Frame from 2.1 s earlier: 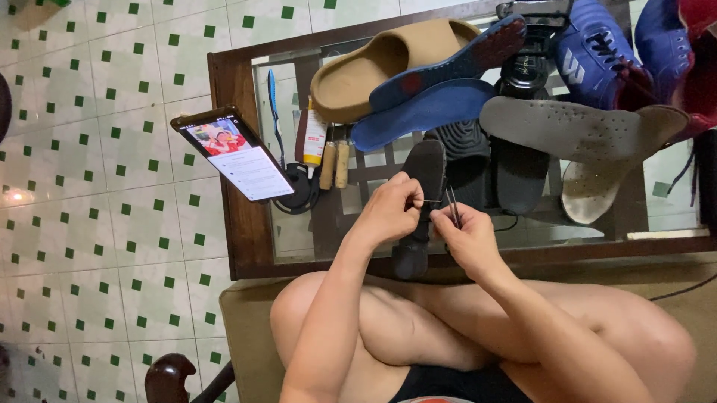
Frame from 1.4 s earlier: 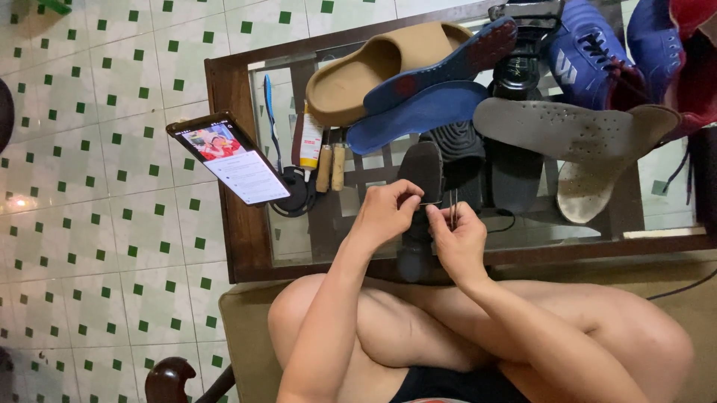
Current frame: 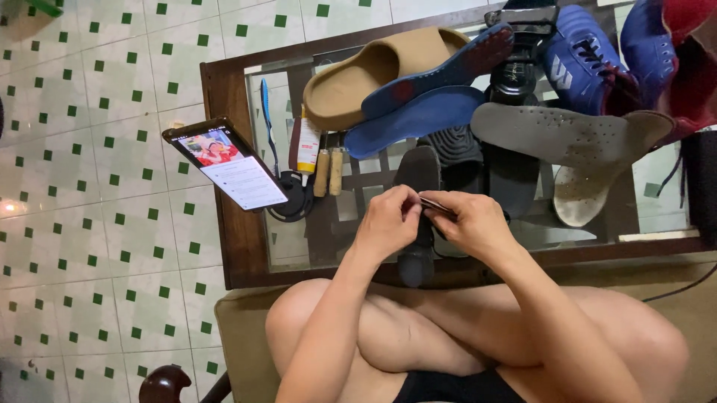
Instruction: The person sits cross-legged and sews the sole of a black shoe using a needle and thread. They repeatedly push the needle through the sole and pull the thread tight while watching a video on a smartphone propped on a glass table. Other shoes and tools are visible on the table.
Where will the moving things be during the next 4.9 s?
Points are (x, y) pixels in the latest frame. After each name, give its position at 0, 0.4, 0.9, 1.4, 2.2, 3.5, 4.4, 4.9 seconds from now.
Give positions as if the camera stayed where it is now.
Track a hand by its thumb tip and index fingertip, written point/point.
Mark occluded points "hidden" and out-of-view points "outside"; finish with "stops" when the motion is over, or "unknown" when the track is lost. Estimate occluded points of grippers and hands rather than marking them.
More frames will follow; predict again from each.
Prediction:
black sandal with flat sole: (417, 215) (418, 216) (420, 217) (425, 216) (425, 218) (425, 218) (437, 209) (438, 207)
small metal thread snips: (437, 206) (435, 204) (441, 198) (446, 196) (454, 194) (496, 201) (469, 188) (469, 184)
sewing thread: (432, 209) (431, 211) (430, 213) (438, 209) (432, 208) (427, 206) (427, 195) (429, 194)
left hand: (417, 208)/(417, 203) (422, 215)/(418, 206) (428, 216)/(425, 212) (423, 214)/(424, 216) (439, 223)/(435, 190) (423, 220)/(409, 195) (370, 212)/(366, 197) (232, 216)/(206, 178)
right hand: (431, 214)/(422, 195) (433, 213)/(427, 200) (437, 205)/(436, 204) (583, 148)/(583, 149) (448, 201)/(458, 215) (492, 213)/(483, 212) (454, 196)/(462, 214) (453, 195)/(462, 211)

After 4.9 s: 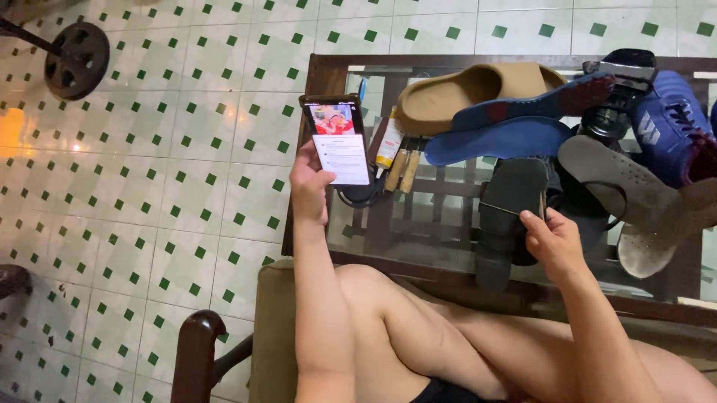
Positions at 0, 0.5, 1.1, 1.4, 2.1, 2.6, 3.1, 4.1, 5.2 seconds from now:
left hand: (334, 178)/(321, 142) (324, 154)/(325, 147) (321, 156)/(325, 148) (326, 158)/(325, 149) (323, 155)/(324, 149) (320, 156)/(325, 148) stops

